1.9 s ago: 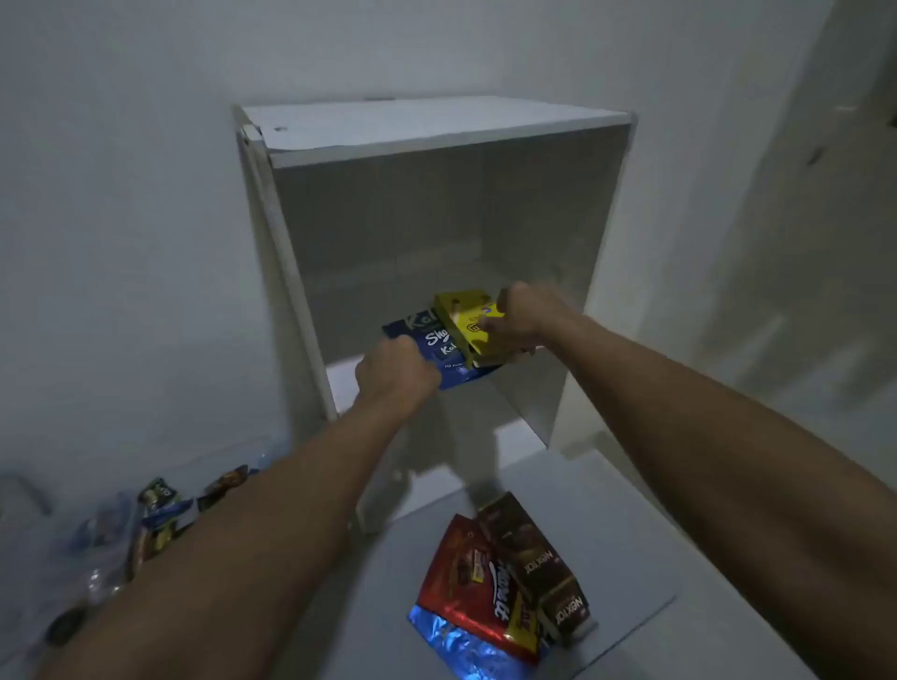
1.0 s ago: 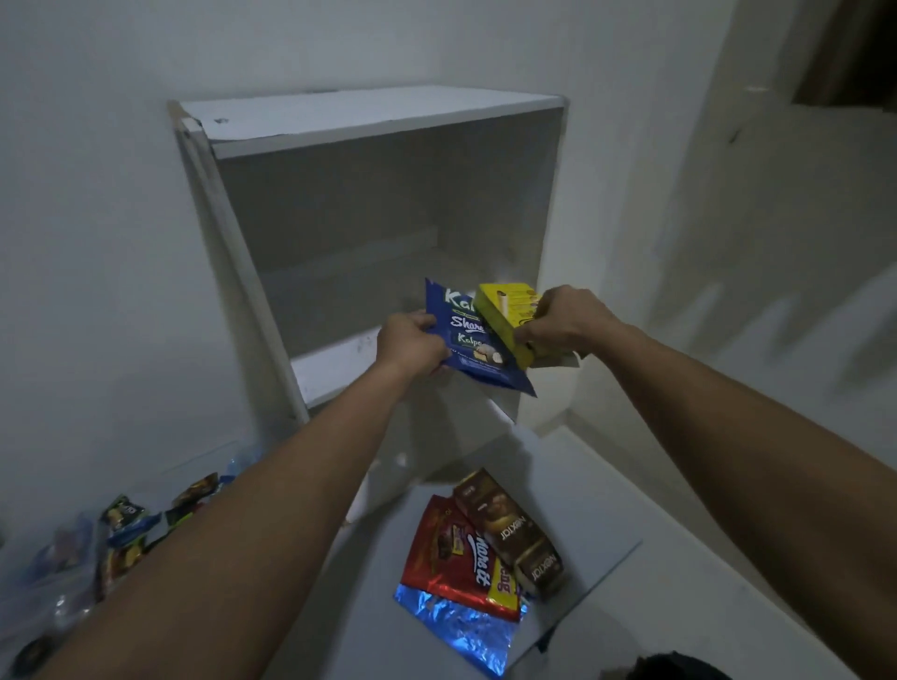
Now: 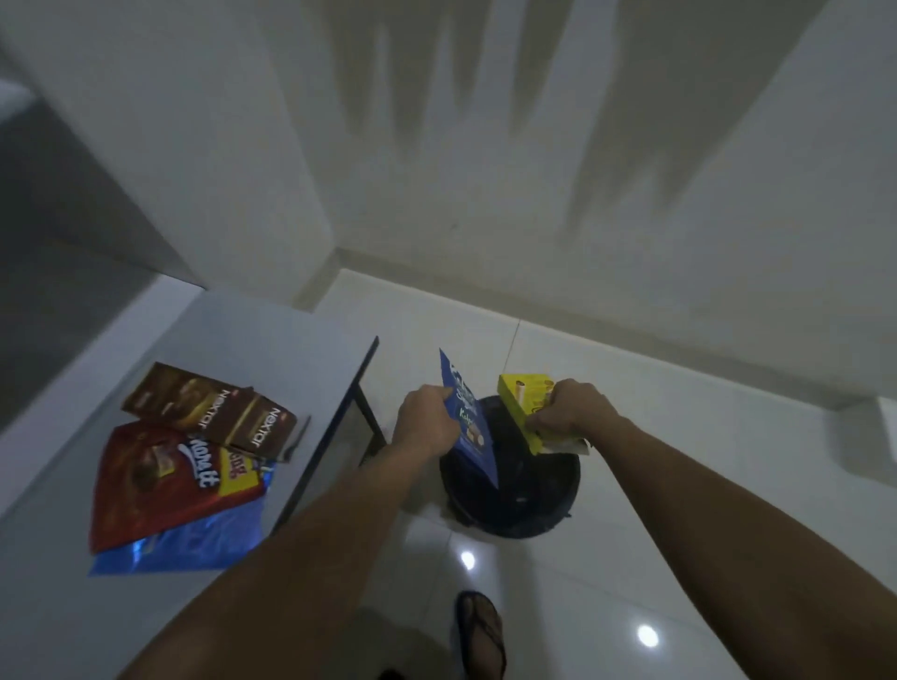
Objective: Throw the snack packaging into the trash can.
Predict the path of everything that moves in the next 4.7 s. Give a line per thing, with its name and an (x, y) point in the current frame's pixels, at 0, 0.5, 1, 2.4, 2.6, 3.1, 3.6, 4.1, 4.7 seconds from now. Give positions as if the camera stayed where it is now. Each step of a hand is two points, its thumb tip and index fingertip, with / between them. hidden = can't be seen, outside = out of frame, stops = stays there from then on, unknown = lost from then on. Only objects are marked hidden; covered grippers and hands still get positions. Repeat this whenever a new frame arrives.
blue Kalpa snack pouch: (469, 421) (480, 452) (473, 474) (473, 474) (473, 474) (473, 474) hidden hidden hidden
yellow snack box: (530, 407) (525, 456) (506, 489) (506, 489) (506, 489) (506, 489) (506, 489) hidden hidden
red and blue snack pouches: (175, 487) (175, 487) (175, 487) (212, 445) (263, 401) (446, 386) (488, 451) (481, 477) (481, 477)
brown Nextar snack boxes: (213, 411) (213, 411) (213, 411) (224, 378) (288, 332) (517, 338) (545, 424) (515, 474) (515, 474)
left hand: (448, 422)/(444, 385) (492, 461)/(483, 440) (442, 394)/(413, 363) (131, 465)/(101, 442) (182, 407)/(174, 389) (408, 356)/(410, 350) (478, 420)/(475, 418) (489, 439)/(472, 424) (428, 376)/(375, 358)
right hand: (523, 424)/(553, 410) (525, 444)/(550, 440) (472, 362)/(495, 349) (180, 420)/(209, 366) (241, 366)/(273, 319) (502, 363)/(526, 325) (537, 439)/(557, 415) (539, 433)/(559, 420) (452, 346)/(469, 314)

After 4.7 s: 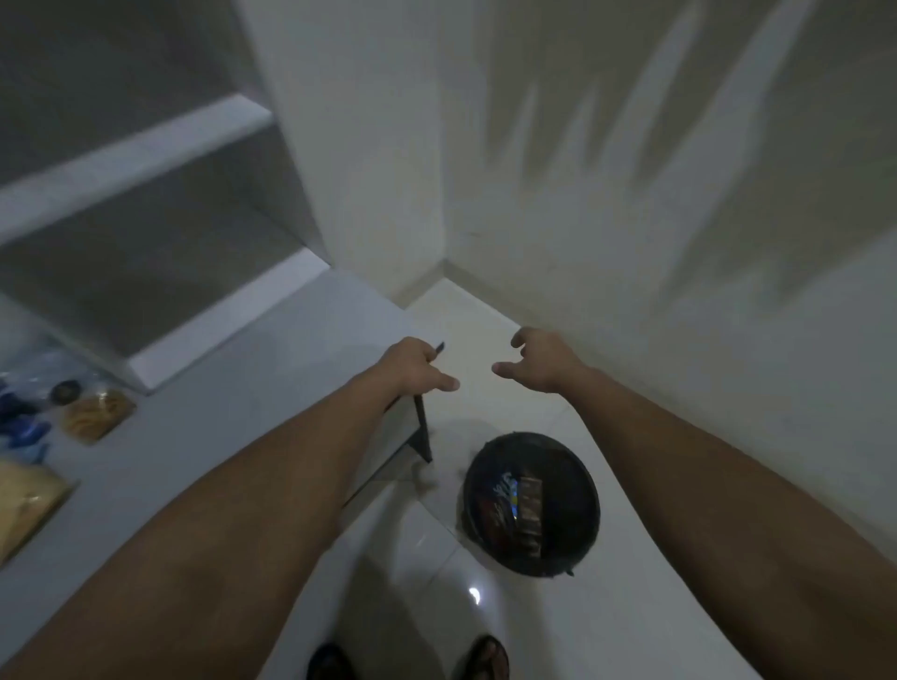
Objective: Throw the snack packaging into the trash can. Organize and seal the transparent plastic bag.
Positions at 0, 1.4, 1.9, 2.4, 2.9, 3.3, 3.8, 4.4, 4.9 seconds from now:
left hand: (462, 383)/(430, 356) outside outside outside outside outside outside outside outside
right hand: (491, 367)/(517, 346) outside outside outside outside outside outside outside outside

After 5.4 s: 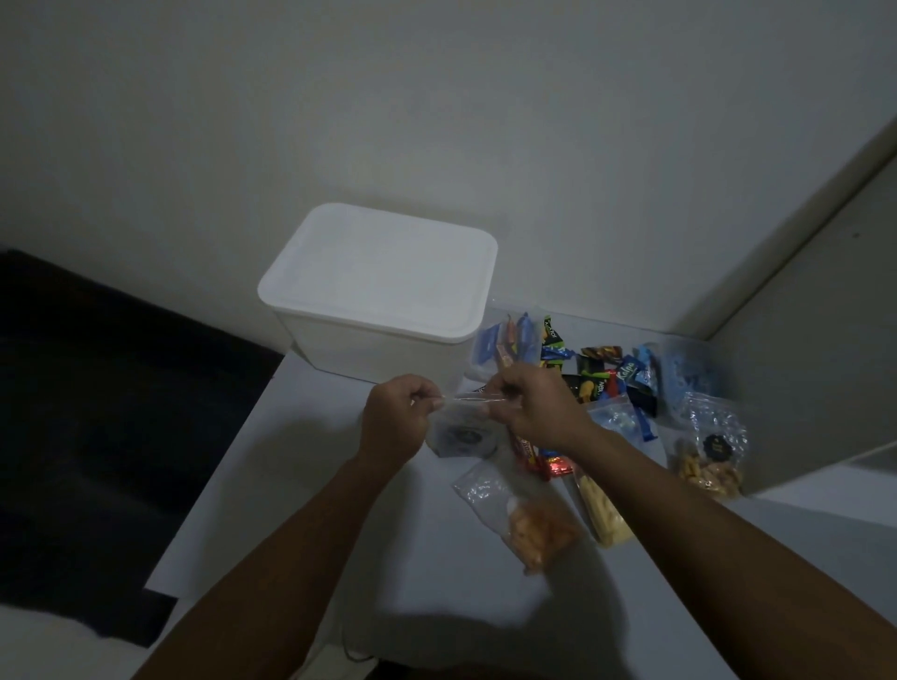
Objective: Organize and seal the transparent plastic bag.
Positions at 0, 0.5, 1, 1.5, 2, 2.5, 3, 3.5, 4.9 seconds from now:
clear zip bag of dark snacks: (464, 428) (463, 427) (466, 423) (467, 422) (468, 418) (471, 410) (468, 418) (473, 406) (470, 408)
left hand: (439, 403)/(437, 404) (449, 400)/(451, 393) (447, 396)/(447, 393) (449, 392)/(448, 383) (454, 388)/(450, 376) (460, 358)/(427, 375) (461, 378)/(457, 383) (459, 384)/(463, 387) (439, 378)/(435, 354)
right hand: (484, 406)/(488, 400) (492, 397)/(489, 393) (484, 395)/(480, 391) (502, 391)/(496, 390) (505, 386)/(507, 382) (504, 383)/(505, 378) (491, 398)/(495, 385) (495, 374)/(495, 389) (497, 379)/(482, 374)

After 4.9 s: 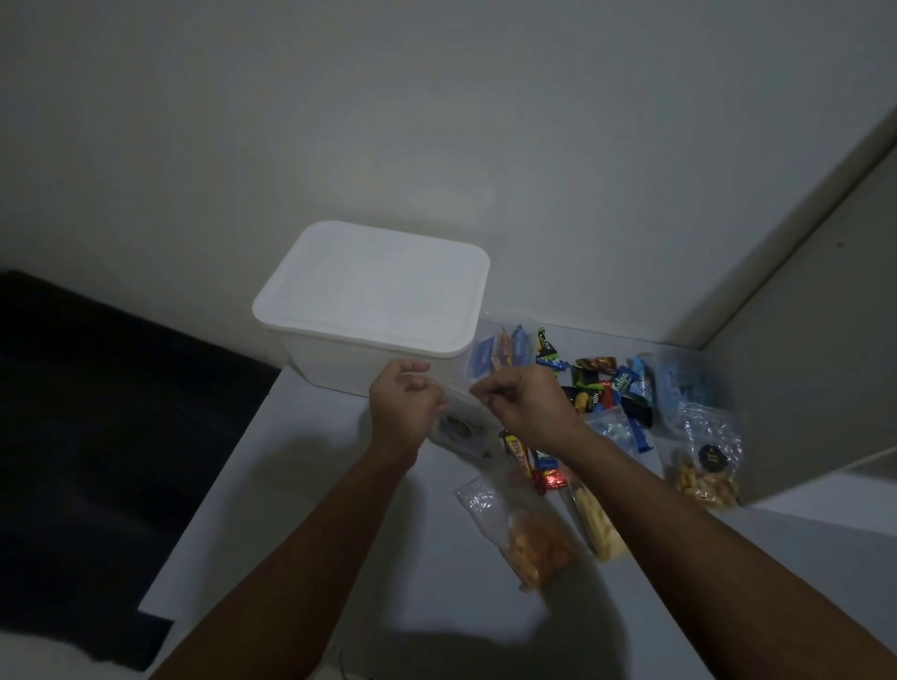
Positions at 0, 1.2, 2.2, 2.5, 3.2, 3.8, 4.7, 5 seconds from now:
clear zip bag of orange snacks: (521, 534) (524, 526) (510, 480) (523, 481) (519, 471) (511, 458) (513, 442) (518, 444)
left hand: (431, 394)/(427, 370) (465, 429)/(456, 431) (502, 474)/(499, 458) (508, 465)/(507, 444) (506, 438)/(509, 431) (497, 410)/(499, 407) (498, 402)/(506, 399) (495, 397)/(503, 397)
right hand: (488, 394)/(473, 388) (509, 479)/(523, 484) (521, 447)/(521, 432) (517, 446)/(517, 426) (532, 428)/(530, 429) (528, 423)/(526, 413) (523, 408)/(531, 357) (529, 404)/(539, 361)

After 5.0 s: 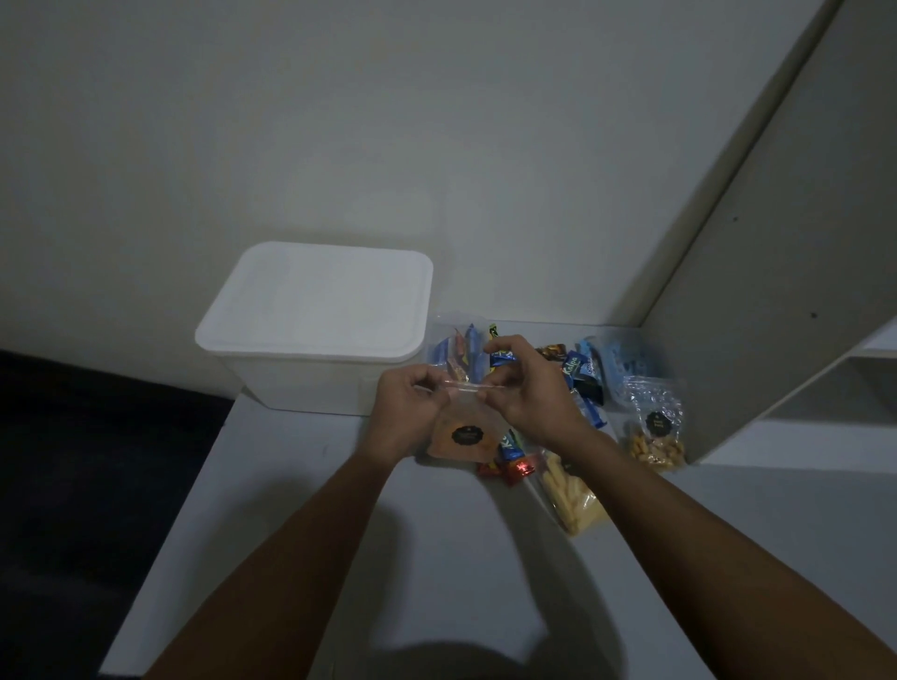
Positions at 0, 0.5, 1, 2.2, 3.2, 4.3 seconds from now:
clear zip bag of orange snacks: (467, 428) (467, 422) (466, 416) (476, 427) (475, 419) (438, 450)
left hand: (448, 391)/(455, 389) (450, 386)/(452, 383) (440, 379)/(442, 377) (461, 390)/(460, 385) (464, 386)/(469, 391) (415, 434)/(417, 432)
right hand: (480, 393)/(483, 350) (481, 392)/(487, 367) (493, 387)/(502, 384) (488, 395)/(489, 390) (483, 396)/(479, 390) (455, 413)/(461, 418)

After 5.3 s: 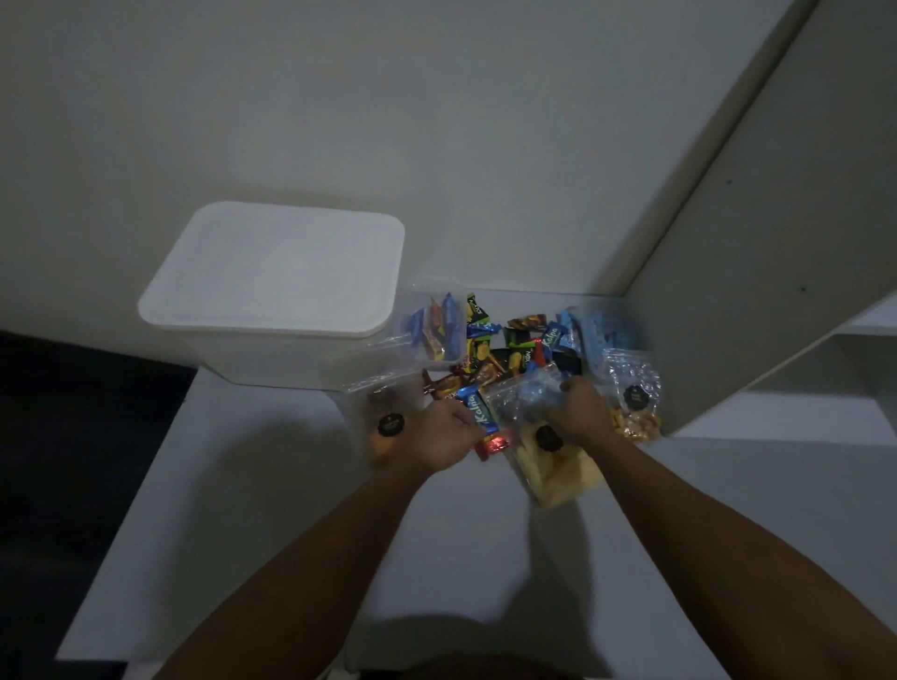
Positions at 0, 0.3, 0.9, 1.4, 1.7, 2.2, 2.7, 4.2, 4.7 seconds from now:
clear zip bag of yellow snack sticks: (548, 442) (541, 451) (536, 445) (538, 469) (559, 471) (578, 446) (573, 456) (536, 411) (537, 409)
left hand: (483, 430)/(481, 433) (517, 439)/(513, 424) (514, 382)/(513, 397) (544, 428)/(543, 431) (562, 449)/(558, 450) (561, 406)/(565, 378) (574, 385)/(576, 383) (541, 368)/(539, 361) (527, 350)/(519, 346)
right hand: (539, 407)/(560, 391) (553, 421)/(566, 406) (556, 443)/(566, 435) (567, 434)/(563, 438) (606, 429)/(601, 440) (621, 421)/(618, 432) (609, 413)/(617, 422) (581, 379)/(588, 377) (594, 375)/(604, 375)

